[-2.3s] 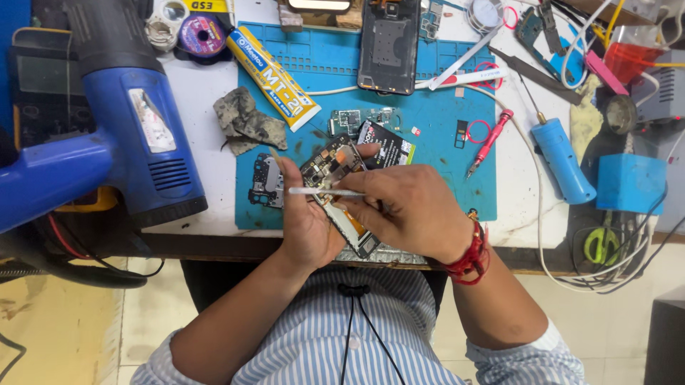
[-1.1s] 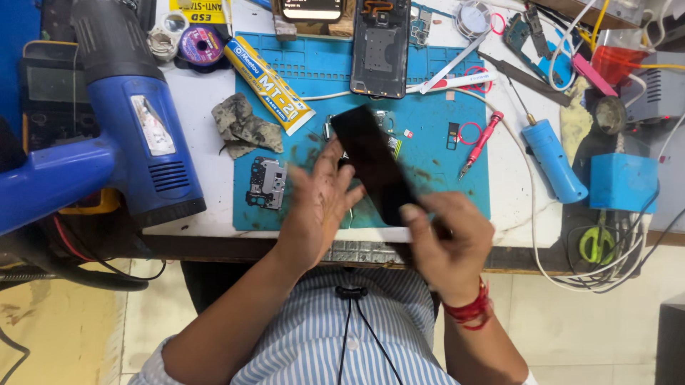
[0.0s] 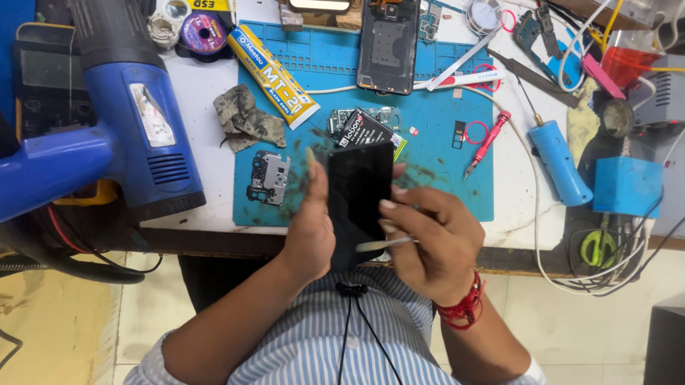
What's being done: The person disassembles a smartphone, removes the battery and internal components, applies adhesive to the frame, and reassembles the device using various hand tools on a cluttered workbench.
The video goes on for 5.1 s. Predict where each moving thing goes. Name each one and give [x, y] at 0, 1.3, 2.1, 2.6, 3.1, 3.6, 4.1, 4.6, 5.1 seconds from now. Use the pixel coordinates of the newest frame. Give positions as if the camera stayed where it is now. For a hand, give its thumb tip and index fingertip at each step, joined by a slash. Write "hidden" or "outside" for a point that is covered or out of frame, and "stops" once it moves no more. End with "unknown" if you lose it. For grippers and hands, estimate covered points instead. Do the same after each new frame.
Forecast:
smartphone body frame: [360, 205] [370, 238] [377, 233] [369, 226] [369, 230] [371, 227] [376, 235] [397, 242] [375, 220]
black phone screen panel: [360, 205] [370, 238] [377, 233] [369, 226] [369, 230] [371, 227] [376, 235] [397, 244] [375, 223]
metal pry tool: [394, 242] [368, 249] [383, 244] [416, 220] [388, 235] [408, 233] [412, 233] [468, 232] hidden
left hand: [312, 168]/[378, 165] [346, 194]/[377, 177] [359, 208]/[374, 243] [328, 203]/[385, 209] [340, 214]/[385, 215] [335, 217]/[383, 212] [336, 235]/[389, 218] [362, 276]/[418, 221] [393, 249]/[367, 189]
right hand: [400, 220]/[396, 202] [384, 224]/[374, 187] [397, 234]/[393, 207] [430, 209]/[423, 190] [403, 214]/[401, 197] [422, 214]/[420, 193] [419, 211]/[417, 194] [461, 229]/[450, 219] [440, 231]/[431, 219]

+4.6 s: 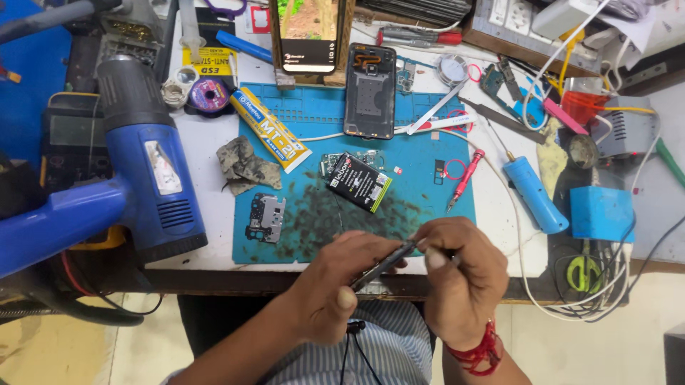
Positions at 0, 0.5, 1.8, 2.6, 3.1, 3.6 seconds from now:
smartphone body frame: [382, 266] [362, 247] [371, 241] [362, 244] stops
black phone screen panel: [382, 268] [363, 250] [371, 242] [362, 246] stops
metal pry tool: [437, 252] hidden [416, 238] [440, 160] [444, 142] [444, 142]
left hand: [346, 295]/[402, 247] [381, 275]/[354, 220] [380, 247]/[358, 242] [383, 246]/[363, 244] [388, 253]/[363, 241] [387, 251]/[363, 241]
right hand: [439, 252]/[429, 244] [421, 255]/[413, 245] [410, 254]/[400, 245] [441, 188]/[450, 165] [406, 201]/[412, 186] [394, 210]/[399, 197]

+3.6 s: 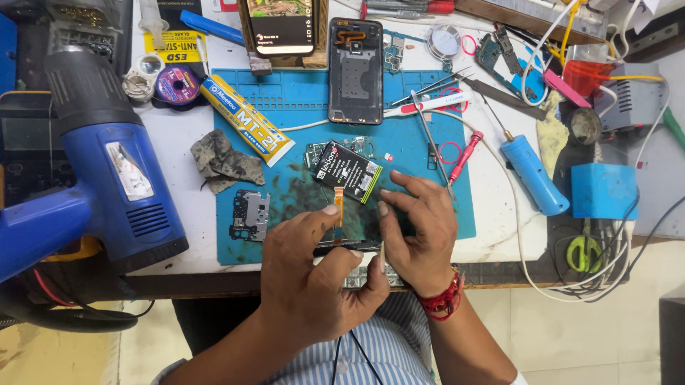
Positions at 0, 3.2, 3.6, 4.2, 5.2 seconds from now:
clear plastic sheet: hidden hidden hidden [520, 280] [442, 215]
left hand: [377, 255]/[349, 250] [375, 258]/[350, 251] [378, 261]/[356, 247] [376, 256]/[355, 246] [376, 272]/[352, 259]

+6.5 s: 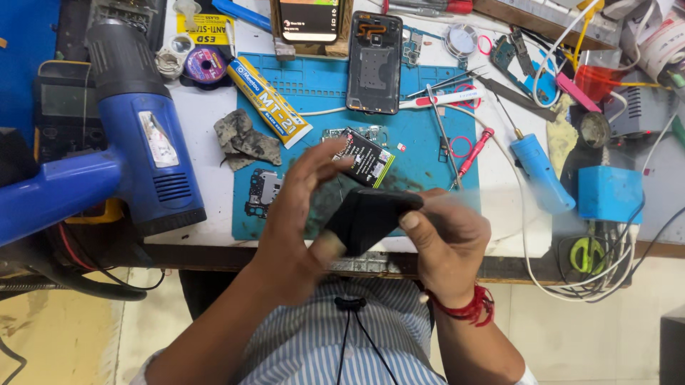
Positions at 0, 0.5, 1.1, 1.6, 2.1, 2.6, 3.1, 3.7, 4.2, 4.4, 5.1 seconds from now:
smartphone body frame: [369, 217] [354, 271] [366, 286] [367, 284] [364, 289] [370, 286] [371, 285] [376, 287] [366, 310] [362, 321] [349, 225]
black phone screen panel: [369, 217] [354, 271] [366, 286] [367, 284] [364, 289] [370, 286] [371, 285] [376, 287] [366, 310] [362, 321] [349, 225]
clear plastic sheet: [487, 205] [440, 214] [448, 209] [439, 202] [428, 211] [415, 209] [430, 206] [433, 224] [398, 276] [360, 292] [468, 209]
left hand: [334, 239]/[338, 157] [325, 220]/[389, 265] [343, 239]/[395, 289] [341, 238]/[394, 286] [345, 239]/[398, 281] [351, 237]/[397, 291] [350, 236]/[398, 288] [357, 239]/[402, 294] [357, 257]/[402, 293] [375, 276]/[405, 297] [288, 209]/[324, 156]
right hand: [404, 218]/[408, 205] [402, 233]/[400, 223] [398, 228]/[397, 223] [386, 239]/[386, 238] [373, 235]/[371, 235] [379, 228]/[378, 233] [384, 239]/[380, 236] [382, 233]/[378, 232] [390, 246]/[384, 238] [389, 284]/[370, 268] [413, 230]/[404, 224]

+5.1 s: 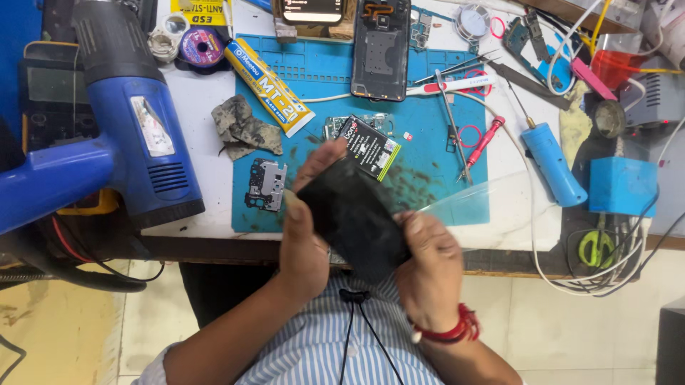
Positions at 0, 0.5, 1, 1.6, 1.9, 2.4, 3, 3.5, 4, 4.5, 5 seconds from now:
smartphone body frame: [353, 221] [335, 236] [350, 260] [359, 277] [351, 274] [307, 241] [323, 232] [335, 247] [355, 262] [281, 180] [339, 189]
black phone screen panel: [353, 221] [335, 236] [351, 260] [359, 277] [350, 274] [305, 241] [328, 229] [384, 228] [478, 264] [546, 109] [524, 125]
clear plastic sheet: [476, 205] [455, 234] [455, 231] [460, 239] [460, 233] [433, 231] [429, 217] [451, 198] [615, 183] [628, 156] [530, 143]
left hand: [290, 207]/[327, 149] [263, 191]/[332, 177] [299, 208]/[358, 209] [323, 227]/[373, 235] [316, 230]/[359, 228] [212, 194]/[269, 175] [319, 246]/[290, 149] [351, 279]/[315, 160] [340, 296]/[354, 208] [321, 223]/[241, 129] [367, 222]/[300, 145]
right hand: [419, 226]/[409, 220] [379, 250]/[377, 248] [388, 242]/[384, 243] [394, 243]/[390, 239] [387, 248]/[382, 248] [376, 270]/[384, 267] [394, 247]/[387, 259] [453, 239]/[432, 238] [577, 249]/[557, 227] [603, 163]/[581, 160] [526, 173]/[508, 161]

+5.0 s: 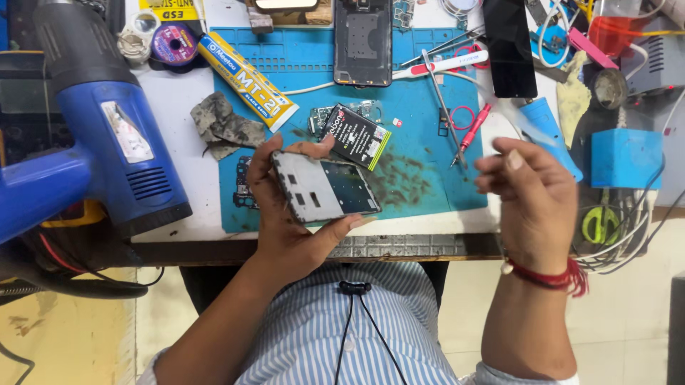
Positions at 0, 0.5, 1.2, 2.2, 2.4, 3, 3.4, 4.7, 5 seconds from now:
smartphone body frame: [324, 188] [319, 194] [310, 182] [264, 165] [266, 168] [280, 176] [278, 178] [285, 181] [286, 181]
blue rotary glue remover tool: [550, 139] [537, 139] [554, 208] [354, 275] [351, 273] [348, 272] [351, 270] [339, 265] [335, 263]
left hand: [356, 220]/[279, 145] [345, 226]/[280, 152] [327, 213]/[265, 120] [156, 168]/[264, 107] [160, 171]/[267, 109] [176, 179]/[282, 117] [184, 174]/[283, 120] [205, 175]/[296, 130] [209, 176]/[299, 132]
right hand: [520, 160]/[502, 147] [526, 160]/[558, 132] [554, 204]/[559, 181] [358, 292]/[370, 258] [354, 290]/[365, 256] [349, 289]/[359, 254] [353, 286]/[366, 252] [342, 282]/[358, 247] [338, 279]/[354, 242]

